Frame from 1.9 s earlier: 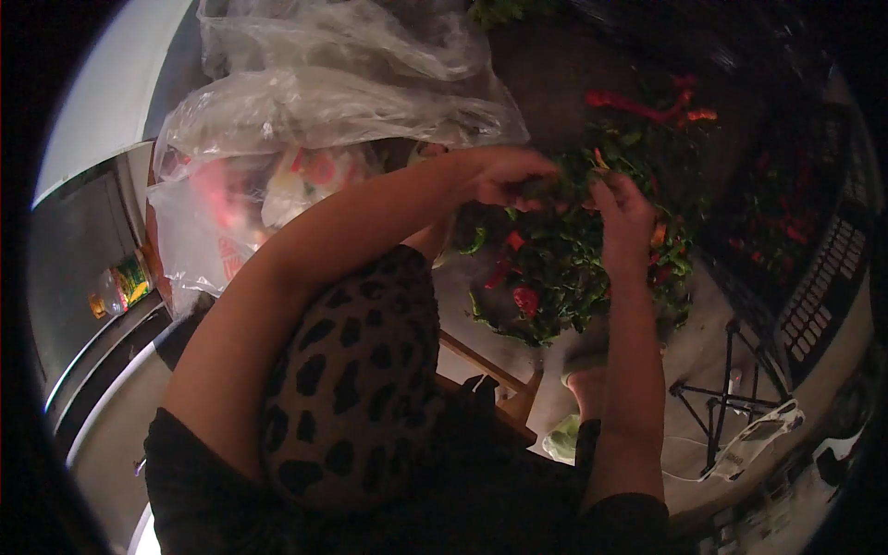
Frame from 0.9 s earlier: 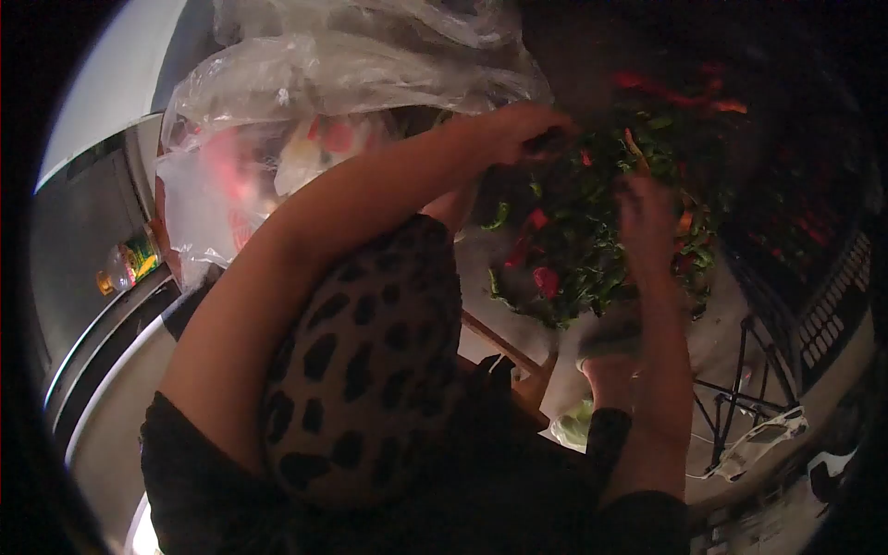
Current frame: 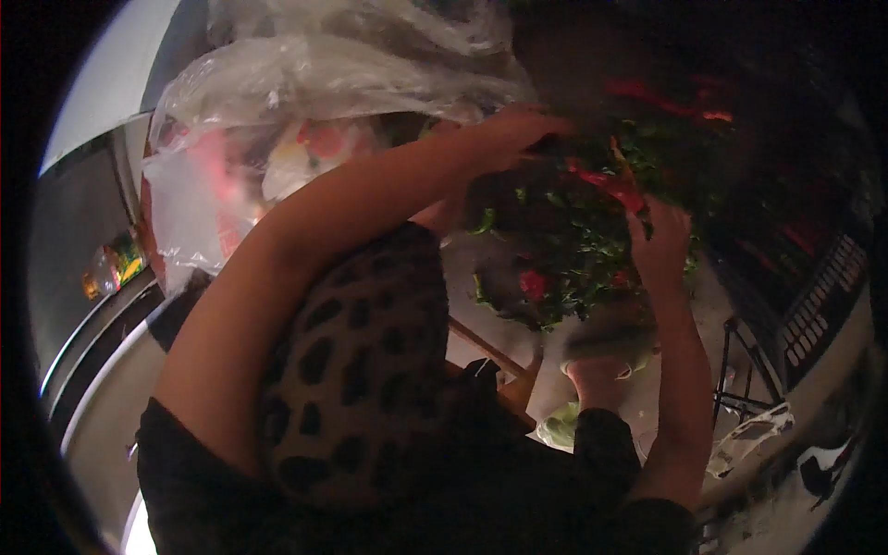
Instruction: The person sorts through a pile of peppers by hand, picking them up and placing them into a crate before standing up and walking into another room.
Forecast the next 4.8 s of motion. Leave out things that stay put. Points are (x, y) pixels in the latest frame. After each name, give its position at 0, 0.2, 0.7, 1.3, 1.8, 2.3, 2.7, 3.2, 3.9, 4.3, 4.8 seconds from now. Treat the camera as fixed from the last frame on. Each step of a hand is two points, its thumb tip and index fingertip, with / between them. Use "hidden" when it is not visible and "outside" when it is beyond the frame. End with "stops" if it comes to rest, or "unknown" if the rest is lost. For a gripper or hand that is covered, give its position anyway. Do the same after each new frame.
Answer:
long red pepper: (612, 187) (653, 200) (689, 250) (675, 278) (670, 278) (683, 279) (679, 259) (841, 336) hidden hidden hidden
handful of green peppers: (547, 143) (575, 146) (642, 223) (664, 251) (654, 254) (671, 256) (666, 234) (851, 320) hidden hidden hidden
left hand: (571, 139)/(568, 130) (590, 154)/(595, 142) (653, 255)/(649, 245) (680, 284)/(673, 275) (674, 278)/(666, 271) (679, 291)/(677, 270) (680, 262)/(676, 245) (871, 327)/(860, 322) (539, 233)/(537, 221) (601, 190)/(607, 179) (617, 271)/(623, 249)
right hand: (631, 215)/(641, 198) (678, 221)/(677, 216) (716, 247)/(708, 234) (686, 273)/(689, 275) (677, 273)/(689, 275) (696, 269)/(698, 263) (666, 269)/(674, 252) (620, 285)/(630, 265) (579, 289)/(581, 278) (659, 274)/(659, 271) (646, 281)/(653, 280)

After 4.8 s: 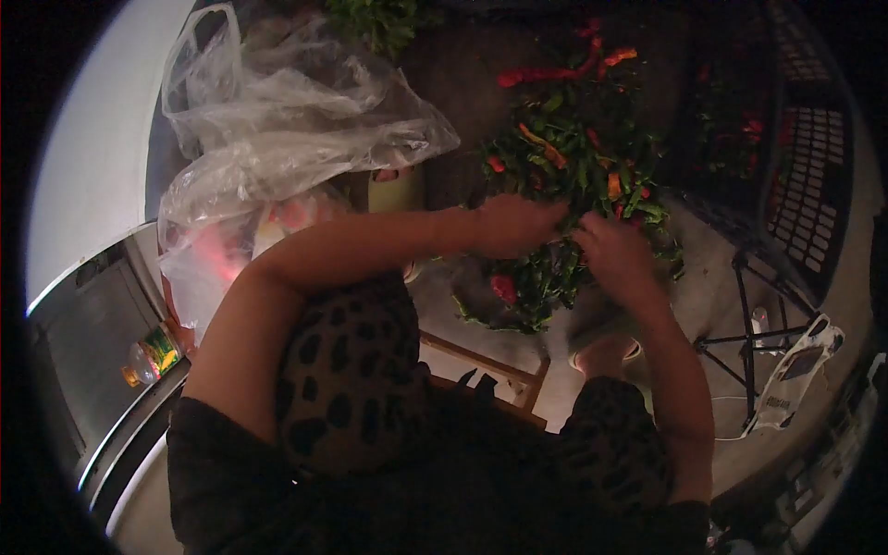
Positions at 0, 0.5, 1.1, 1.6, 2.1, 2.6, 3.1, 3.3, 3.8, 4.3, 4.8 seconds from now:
bunch of green peppers: hidden hidden hidden hidden hidden hidden hidden hidden hidden (506, 160) (521, 182)
left hand: (551, 242)/(552, 219) (528, 198)/(525, 190) (522, 160)/(517, 159) (516, 162)/(510, 165) (520, 162)/(514, 163) (516, 166)/(512, 163) (516, 164)/(510, 165) (514, 163)/(508, 166) (514, 164)/(509, 166) (515, 179)/(513, 165) (537, 177)/(539, 185)
right hand: (577, 239)/(588, 236) (594, 226)/(593, 213) (519, 285)/(493, 269) (551, 265)/(544, 250) (545, 252)/(539, 241) (542, 254)/(531, 239) (577, 233)/(574, 205) (594, 235)/(596, 208) (560, 280)/(556, 250) (568, 203)/(558, 192) (586, 217)/(593, 197)

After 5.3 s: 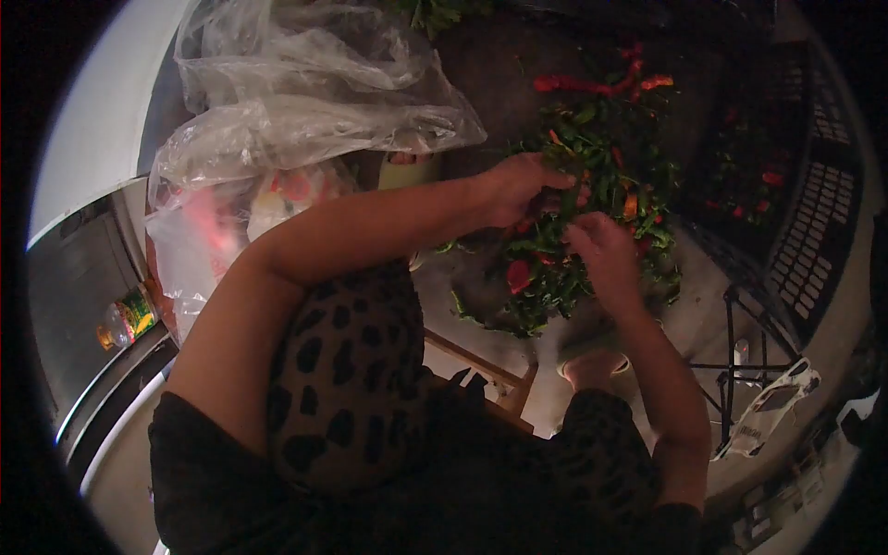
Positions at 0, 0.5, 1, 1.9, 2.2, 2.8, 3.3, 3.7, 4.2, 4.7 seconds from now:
bunch of green peppers: (563, 198) (530, 169) (519, 158) (558, 190) (564, 186) (553, 180) (534, 173) (526, 154) (544, 166) (558, 175)
left hand: (575, 182)/(584, 180) (542, 168)/(543, 163) (537, 167)/(535, 163) (564, 211)/(569, 201) (569, 210)/(569, 194) (549, 196)/(547, 182) (536, 199)/(547, 192) (542, 180)/(543, 170) (565, 189)/(563, 180) (580, 204)/(581, 198)
right hand: (572, 234)/(576, 226) (576, 239)/(570, 226) (577, 230)/(574, 220) (581, 207)/(583, 197) (581, 206)/(586, 202) (608, 196)/(612, 191) (537, 237)/(545, 236) (598, 203)/(594, 198) (609, 194)/(603, 189) (584, 186)/(586, 184)

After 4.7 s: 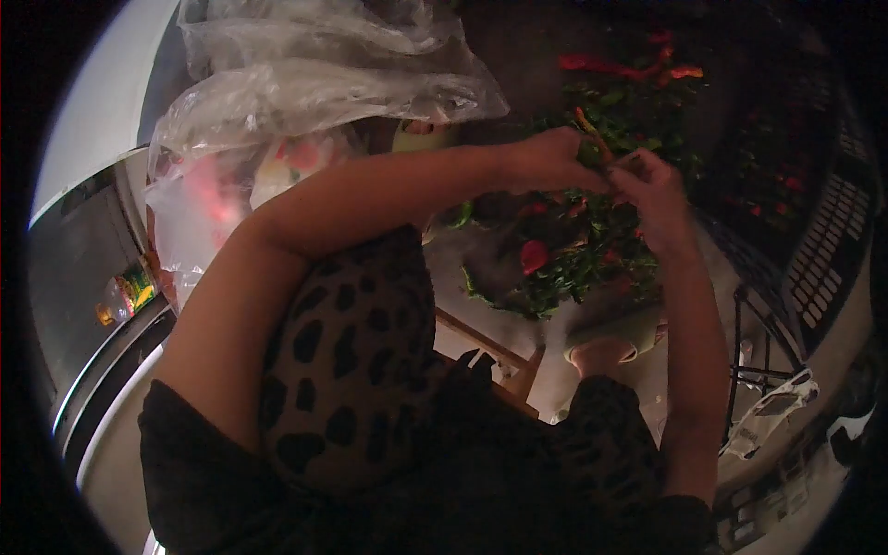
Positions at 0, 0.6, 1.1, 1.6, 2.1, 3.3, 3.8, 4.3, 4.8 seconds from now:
bunch of green peppers: (587, 155) (555, 126) (525, 107) (520, 104) (537, 140) (543, 138) (520, 125) (514, 116) (523, 151)
curved green pepper: (465, 212) (465, 212) (465, 212) (465, 212) (465, 212) (465, 212) (465, 212) (510, 188) (573, 158)
left hand: (610, 188)/(610, 182) (576, 149)/(578, 145) (562, 129)/(565, 119) (546, 122)/(548, 117) (564, 170)/(548, 164) (566, 165)/(561, 165) (550, 142)/(536, 139) (545, 133)/(544, 118) (544, 157)/(551, 154)
right hand: (614, 170)/(615, 168) (651, 213)/(654, 187) (544, 215)/(538, 206) (543, 205)/(544, 200) (574, 174)/(568, 173) (583, 162)/(585, 164) (622, 149)/(628, 139) (464, 206)/(471, 191) (576, 163)/(574, 155)

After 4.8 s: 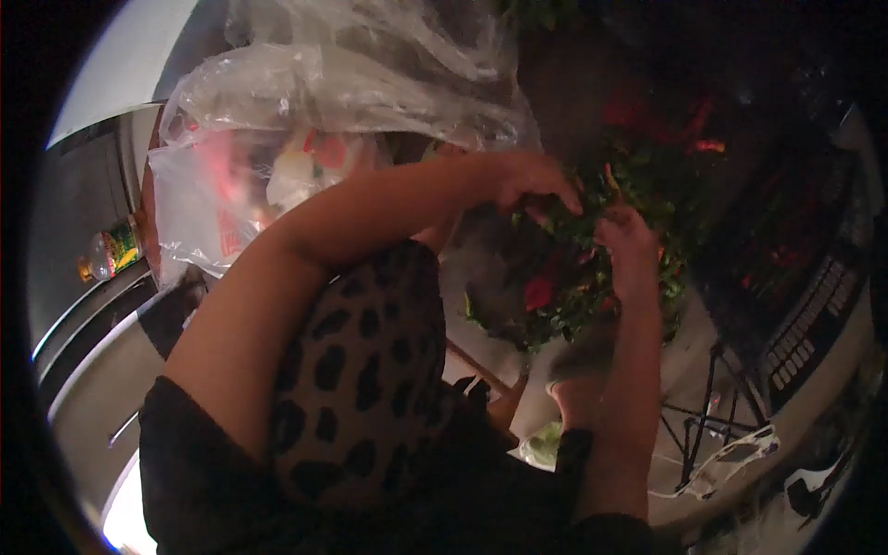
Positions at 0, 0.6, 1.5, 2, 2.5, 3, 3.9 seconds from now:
stubby red pepper: (538, 291) (538, 291) (538, 291) (538, 291) (575, 269) (572, 256) (657, 302)
left hand: (575, 210)/(579, 206) (571, 227)/(583, 216) (589, 182)/(584, 183) (589, 185)/(582, 190) (588, 188)/(585, 191) (584, 188)/(576, 190) (595, 208)/(592, 208)
right hand: (604, 223)/(603, 214) (608, 218)/(613, 215) (478, 329)/(477, 321) (565, 289)/(564, 272) (587, 278)/(588, 268) (594, 265)/(602, 253) (662, 295)/(658, 293)

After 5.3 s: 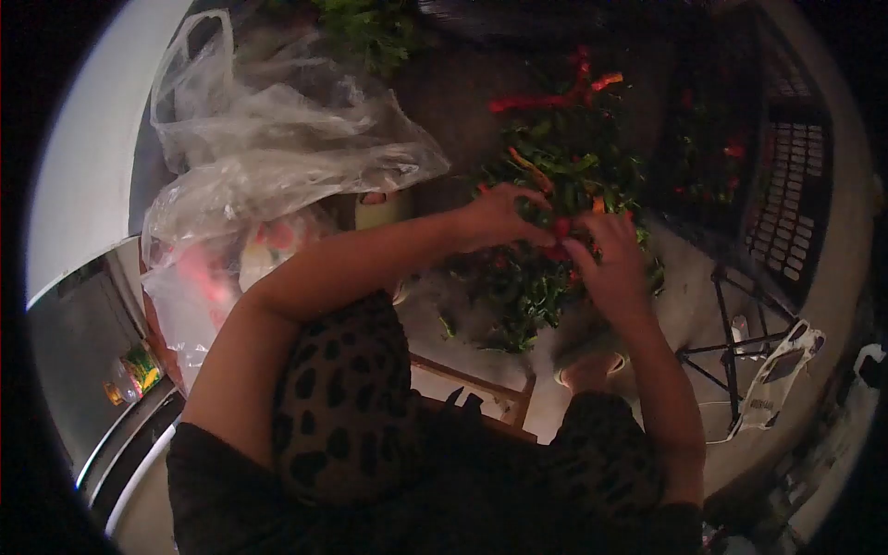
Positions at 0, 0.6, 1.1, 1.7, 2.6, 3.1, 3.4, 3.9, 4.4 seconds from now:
stubby red pepper: (559, 237) (548, 211) (790, 237) hidden hidden hidden hidden hidden hidden
bunch of green peppers: (531, 212) (516, 188) (808, 215) hidden hidden hidden hidden hidden hidden
left hand: (552, 245)/(550, 214) (546, 213)/(532, 193) (851, 220)/(833, 208) (530, 251)/(533, 238) (572, 272)/(558, 281) (512, 279)/(513, 269) (514, 275)/(516, 268) (487, 274)/(490, 269) (549, 267)/(555, 257)
right hand: (578, 243)/(586, 224) (582, 253)/(588, 250) (568, 284)/(571, 254) (570, 322)/(574, 310) (600, 298)/(592, 300) (549, 334)/(539, 325) (531, 361)/(510, 339) (536, 345)/(519, 334) (554, 351)/(542, 336)

